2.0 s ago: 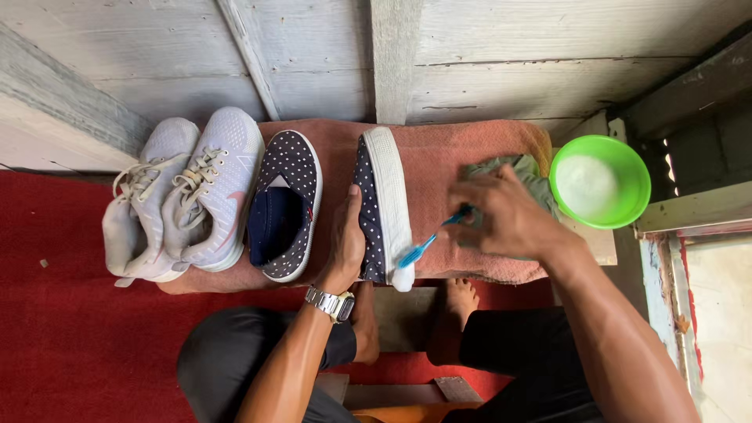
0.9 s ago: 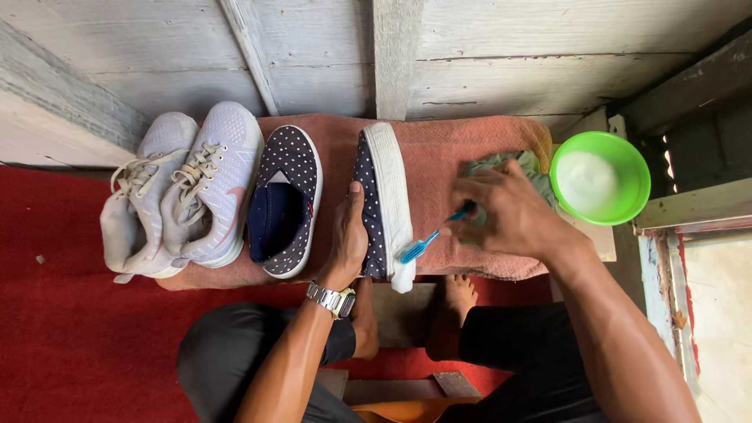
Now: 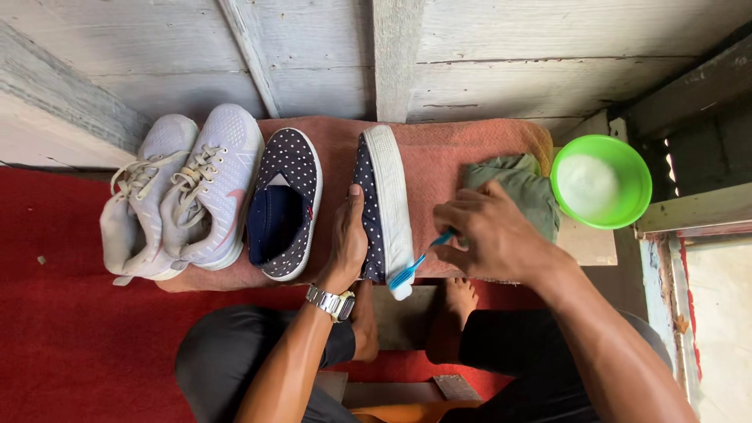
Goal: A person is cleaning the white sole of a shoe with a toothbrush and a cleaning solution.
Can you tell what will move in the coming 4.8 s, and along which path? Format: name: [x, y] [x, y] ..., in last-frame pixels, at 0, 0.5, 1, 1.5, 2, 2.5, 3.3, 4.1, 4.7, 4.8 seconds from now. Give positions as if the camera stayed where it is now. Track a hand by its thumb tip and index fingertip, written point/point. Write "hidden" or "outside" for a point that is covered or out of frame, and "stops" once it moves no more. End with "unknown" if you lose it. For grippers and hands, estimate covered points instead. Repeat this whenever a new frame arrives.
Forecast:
blue toothbrush: [423, 257] [426, 247] [417, 317] [426, 290] [425, 283] [423, 266] [423, 244] [425, 211] [420, 213] [423, 192]
navy polka-dot slip-on shoe: [383, 206] [382, 203] [381, 204] [382, 206] [384, 206] [382, 204] [385, 220] [386, 228] stops
left hand: [353, 185]/[380, 196] [356, 185]/[383, 196] [354, 186]/[383, 194] [353, 189]/[381, 199] [352, 188]/[380, 200] [353, 188]/[379, 199] [368, 179]/[374, 218] [373, 191]/[390, 222] [371, 190]/[391, 208] [372, 190]/[392, 209]
right hand: [438, 252]/[443, 229] [444, 250]/[443, 226] [452, 313]/[451, 308] [465, 297]/[465, 293] [460, 275]/[463, 286] [459, 260]/[461, 277] [464, 241]/[441, 231] [462, 214]/[451, 199] [459, 209]/[441, 202] [457, 194]/[448, 188]

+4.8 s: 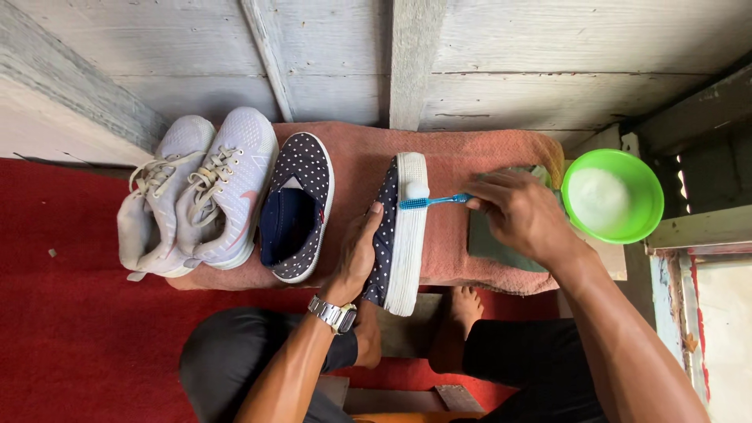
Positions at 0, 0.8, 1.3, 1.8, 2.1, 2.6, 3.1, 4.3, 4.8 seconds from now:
blue toothbrush: [436, 200] [428, 202] [433, 176] [427, 176] [445, 150] [435, 150] [441, 154] [436, 173] [443, 166]
left hand: [386, 196]/[404, 215] [387, 198]/[406, 221] [387, 198]/[402, 231] [386, 196]/[397, 231] [383, 198]/[394, 228] [379, 201]/[387, 234] stops
right hand: [469, 204]/[461, 197] [461, 191]/[451, 188] [465, 181]/[462, 174] [466, 191]/[454, 188] [480, 164]/[474, 153] [483, 153]/[474, 162] [489, 162]/[472, 162] [485, 172]/[469, 173] [484, 171]/[474, 171]

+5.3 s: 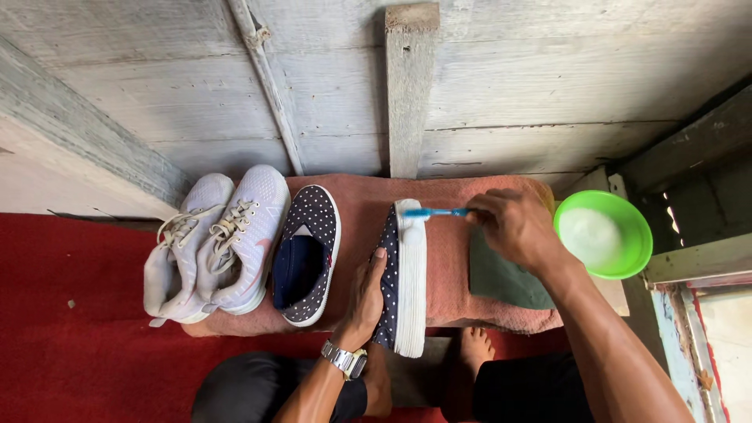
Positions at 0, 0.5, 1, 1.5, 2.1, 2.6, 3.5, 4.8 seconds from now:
blue toothbrush: [438, 211] [430, 231] [431, 237] [445, 222] [443, 231] [433, 251] [429, 264] [426, 274]
left hand: [384, 244]/[389, 278] [381, 246]/[386, 278] [380, 247]/[386, 276] [376, 249]/[392, 273] [381, 248]/[398, 272] [379, 251]/[397, 270] [381, 248]/[398, 248] [382, 242]/[400, 262]
right hand: [470, 219]/[466, 221] [468, 228]/[455, 228] [467, 228]/[461, 229] [474, 223]/[472, 223] [471, 229]/[469, 226] [463, 242]/[454, 243] [456, 249]/[450, 249] [460, 255]/[447, 255]

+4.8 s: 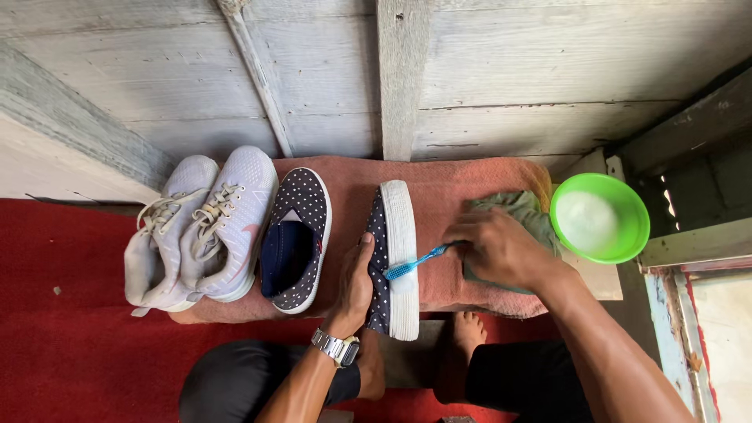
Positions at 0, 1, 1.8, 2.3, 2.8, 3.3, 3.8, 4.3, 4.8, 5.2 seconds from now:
blue toothbrush: [419, 261] [423, 262] [433, 249] [419, 278] [434, 256] [424, 268] [437, 246] [422, 267] [434, 250] [426, 269]
navy polka-dot slip-on shoe: [394, 260] [393, 260] [393, 259] [392, 261] [393, 260] [395, 245] [393, 242] stops
left hand: [374, 229]/[392, 248] [372, 229]/[394, 248] [374, 229]/[395, 248] [374, 230]/[389, 259] [372, 228]/[388, 258] [373, 220]/[394, 230] [370, 219]/[390, 224] [370, 221]/[393, 231] [366, 228]/[384, 239] [365, 226]/[384, 243]
right hand: [455, 241]/[441, 241] [455, 250]/[444, 245] [465, 238]/[452, 233] [455, 254]/[439, 250] [467, 243]/[451, 238] [462, 248]/[447, 245] [468, 237]/[455, 231] [451, 254]/[440, 245] [468, 239]/[450, 233] [468, 248]/[445, 239]

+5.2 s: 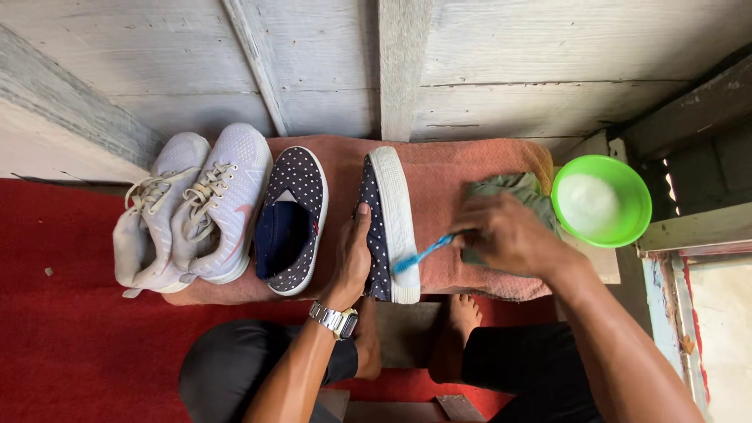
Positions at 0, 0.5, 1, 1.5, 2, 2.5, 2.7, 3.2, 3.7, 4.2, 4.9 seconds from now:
blue toothbrush: [427, 253] [432, 244] [426, 258] [436, 248] [429, 262] [434, 254] [426, 267] [439, 253] [427, 273] [432, 268] [426, 281]
left hand: [365, 208]/[384, 225] [368, 204]/[387, 230] [370, 200]/[383, 233] [373, 202]/[385, 237] [373, 198]/[382, 237] [367, 206]/[378, 236] [365, 205]/[375, 235] [371, 205]/[379, 235] [369, 203]/[377, 234] stops
right hand: [470, 232]/[447, 223] [478, 231]/[449, 227] [462, 235]/[443, 226] [472, 236]/[454, 233] [465, 241]/[449, 240] [470, 242]/[453, 236] [463, 244]/[446, 241] [470, 243]/[458, 238] [468, 248]/[449, 240] [467, 255]/[454, 249] [468, 261]/[447, 254]

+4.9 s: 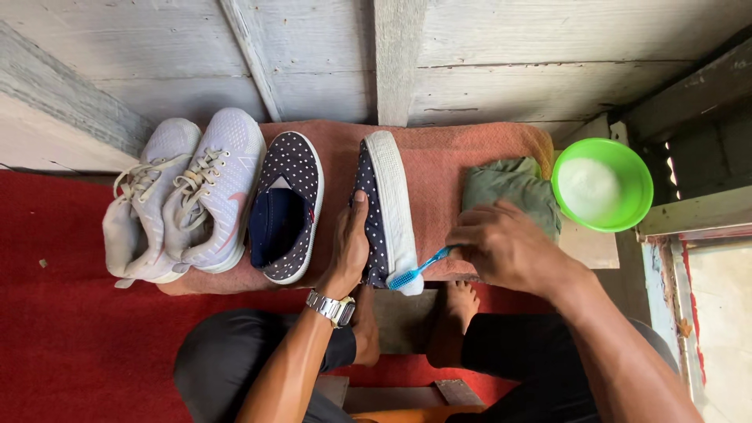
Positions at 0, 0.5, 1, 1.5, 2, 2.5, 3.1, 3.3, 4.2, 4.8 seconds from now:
blue toothbrush: [423, 267] [436, 248] [447, 272] [438, 261] [430, 268] [426, 266] [428, 261] [435, 281] [433, 245] [438, 288]
right hand: [466, 246]/[445, 239] [470, 237]/[460, 230] [479, 249]/[458, 246] [475, 252]/[460, 249] [472, 254]/[449, 255] [472, 245]/[450, 239] [469, 239]/[450, 235] [472, 259]/[446, 257] [471, 224]/[456, 218] [471, 264]/[446, 264]

